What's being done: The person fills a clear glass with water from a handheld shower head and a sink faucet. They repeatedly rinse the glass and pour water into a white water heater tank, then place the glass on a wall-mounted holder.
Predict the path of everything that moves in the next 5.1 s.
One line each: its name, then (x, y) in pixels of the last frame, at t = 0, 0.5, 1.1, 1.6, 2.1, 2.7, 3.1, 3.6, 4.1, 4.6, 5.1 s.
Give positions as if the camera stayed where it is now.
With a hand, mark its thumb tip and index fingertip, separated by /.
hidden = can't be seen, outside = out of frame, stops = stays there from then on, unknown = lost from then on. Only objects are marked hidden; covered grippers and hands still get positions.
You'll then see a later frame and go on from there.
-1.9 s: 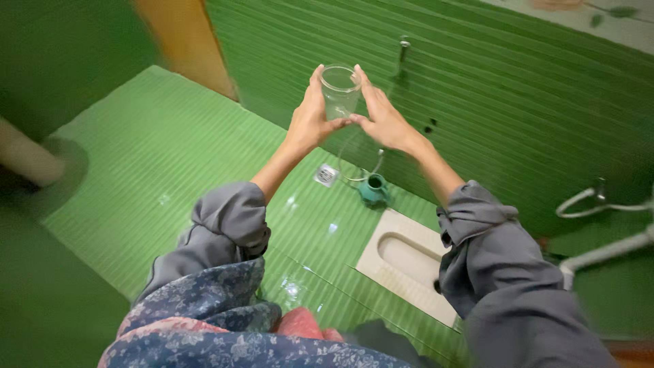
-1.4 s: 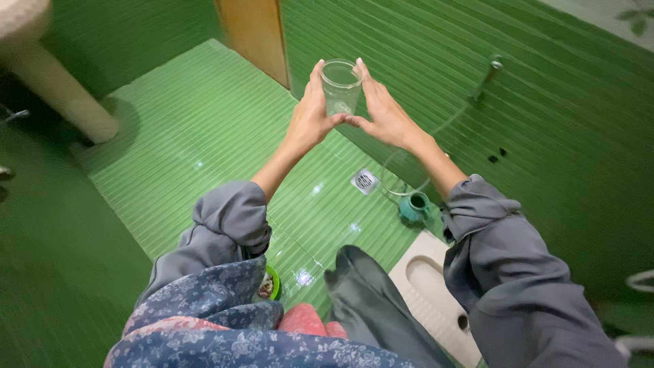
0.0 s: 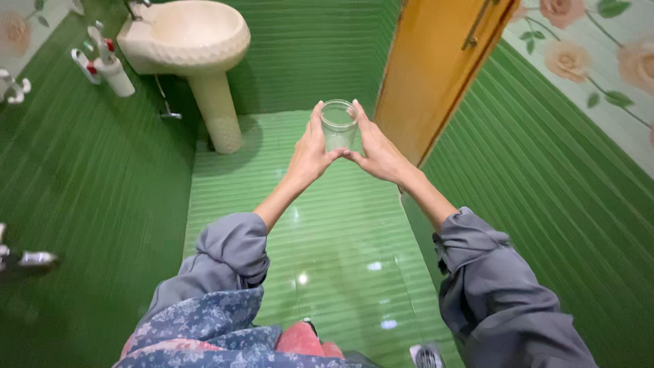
clear glass jar: (338, 125) (312, 74) outside outside outside outside outside (158, 11) stops
left hand: (349, 154)/(318, 103) (322, 97)/(294, 56) (309, 18)/outside outside outside outside (183, 2)/outside (172, 15)/(144, 10) stops
right hand: (342, 156)/(358, 101) (316, 97)/(325, 49) (305, 20)/outside outside outside outside outside outside outside outside (154, 5)/(149, 15)

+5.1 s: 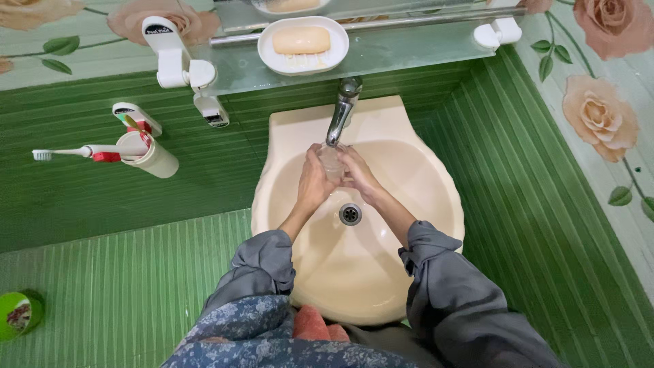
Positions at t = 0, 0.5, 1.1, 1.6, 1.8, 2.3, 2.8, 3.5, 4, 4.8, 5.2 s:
clear glass jar: (331, 162) (331, 162) (332, 161) (330, 161) (331, 162) (329, 167) (336, 169) (288, 195) (170, 255) outside outside
left hand: (340, 178)/(316, 144) (341, 178)/(317, 145) (342, 179)/(316, 146) (340, 179)/(315, 147) (342, 180)/(317, 149) (340, 186)/(312, 155) (348, 189)/(315, 155) (311, 213)/(259, 180) (203, 272)/(125, 251) outside (34, 362)/outside
right hand: (340, 156)/(335, 149) (342, 152)/(335, 147) (361, 121)/(366, 88) (359, 121)/(346, 86) (356, 130)/(343, 93) (356, 149)/(373, 108) (337, 199)/(344, 146) (286, 219)/(288, 168) (185, 273)/(164, 225) outside outside

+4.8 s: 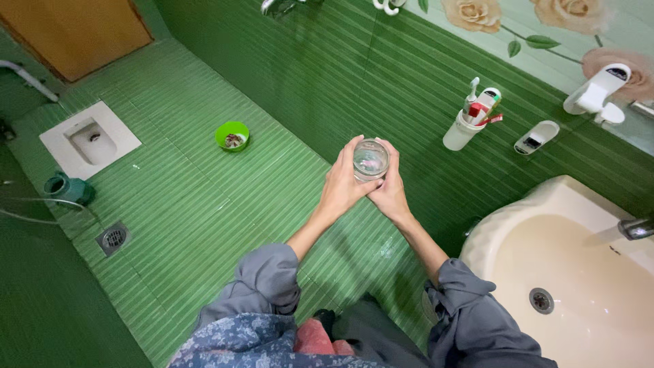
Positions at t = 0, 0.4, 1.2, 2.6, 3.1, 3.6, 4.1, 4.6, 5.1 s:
clear glass jar: (370, 160) (367, 148) (381, 72) (420, 168) (444, 205) (475, 217) (462, 215) (482, 221) (469, 213)
left hand: (381, 184)/(359, 135) (377, 169)/(357, 124) (384, 91)/(373, 51) (409, 179)/(431, 155) (437, 212)/(451, 196) (468, 224)/(482, 205) (455, 222)/(471, 205) (477, 225)/(487, 206) (465, 217)/(472, 202)
right hand: (357, 181)/(380, 141) (354, 167)/(376, 129) (367, 91)/(391, 57) (406, 165)/(436, 169) (429, 206)/(456, 210) (455, 214)/(477, 225) (444, 211)/(470, 221) (464, 217)/(485, 232) (452, 209)/(477, 224)

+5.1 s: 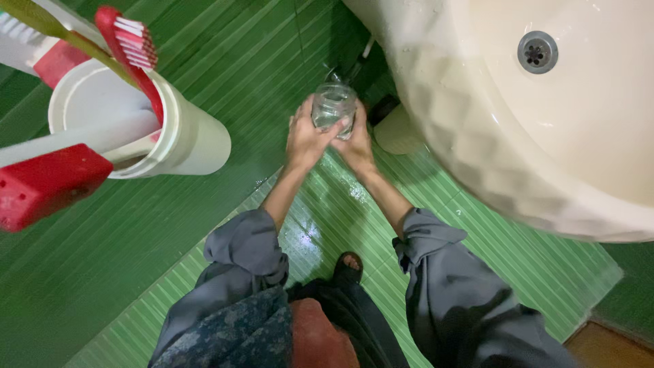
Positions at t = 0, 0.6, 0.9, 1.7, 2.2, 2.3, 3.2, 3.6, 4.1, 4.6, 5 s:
clear glass jar: (334, 108) (324, 104) (328, 113) (335, 118) (335, 99) (333, 101) (344, 97) (339, 95) (324, 144) (330, 243) outside
left hand: (346, 123)/(312, 93) (335, 112)/(303, 93) (338, 122)/(305, 97) (342, 124)/(313, 102) (339, 106)/(308, 82) (338, 107)/(309, 81) (346, 105)/(322, 78) (339, 110)/(313, 75) (344, 173)/(295, 119) (358, 273)/(293, 192) outside
right hand: (322, 135)/(352, 97) (317, 126)/(343, 88) (318, 136)/(345, 96) (324, 140)/(354, 103) (326, 119)/(347, 93) (324, 121)/(350, 92) (335, 112)/(349, 93) (325, 125)/(366, 83) (323, 187)/(350, 118) (324, 289)/(367, 212) outside

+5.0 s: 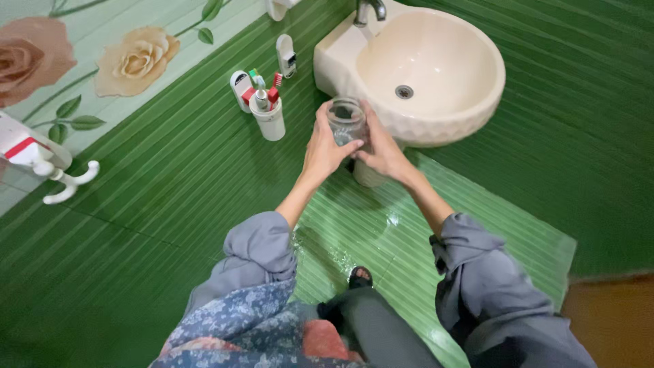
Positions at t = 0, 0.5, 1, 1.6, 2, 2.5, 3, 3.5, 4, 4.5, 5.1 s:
clear glass jar: (346, 123) (414, 104) (474, 80) (436, 50) (409, 33) (384, 40) (378, 39) (377, 41) (378, 40) (379, 40) (381, 36)
left hand: (360, 144)/(328, 100) (426, 130)/(396, 81) (486, 100)/(458, 59) (449, 65)/(419, 36) (422, 48)/(393, 21) (398, 52)/(368, 34) (393, 46)/(361, 36) (392, 46)/(360, 37) (394, 43)/(362, 36) (394, 42)/(363, 37) (396, 42)/(367, 33)
right hand: (354, 155)/(362, 99) (423, 136)/(440, 80) (510, 101)/(528, 44) (478, 33)/outside outside outside outside outside (388, 30)/(377, 30) (389, 30)/(378, 31) (400, 6)/outside

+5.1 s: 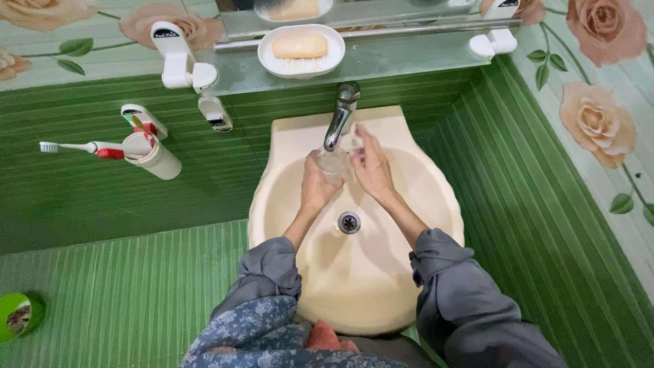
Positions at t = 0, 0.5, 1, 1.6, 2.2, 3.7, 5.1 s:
clear glass jar: (331, 165) (328, 166) (319, 170) (328, 137) (333, 120) (317, 182) (330, 168)
left hand: (343, 181)/(318, 150) (342, 183)/(313, 153) (334, 187)/(302, 158) (346, 157)/(307, 115) (350, 140)/(312, 100) (328, 198)/(299, 169) (342, 184)/(313, 156)
right hand: (354, 154)/(358, 125) (357, 130)/(345, 91) (354, 151)/(347, 106) (356, 152)/(368, 108) (348, 148)/(359, 105) (354, 155)/(359, 136) (351, 117)/(362, 94)

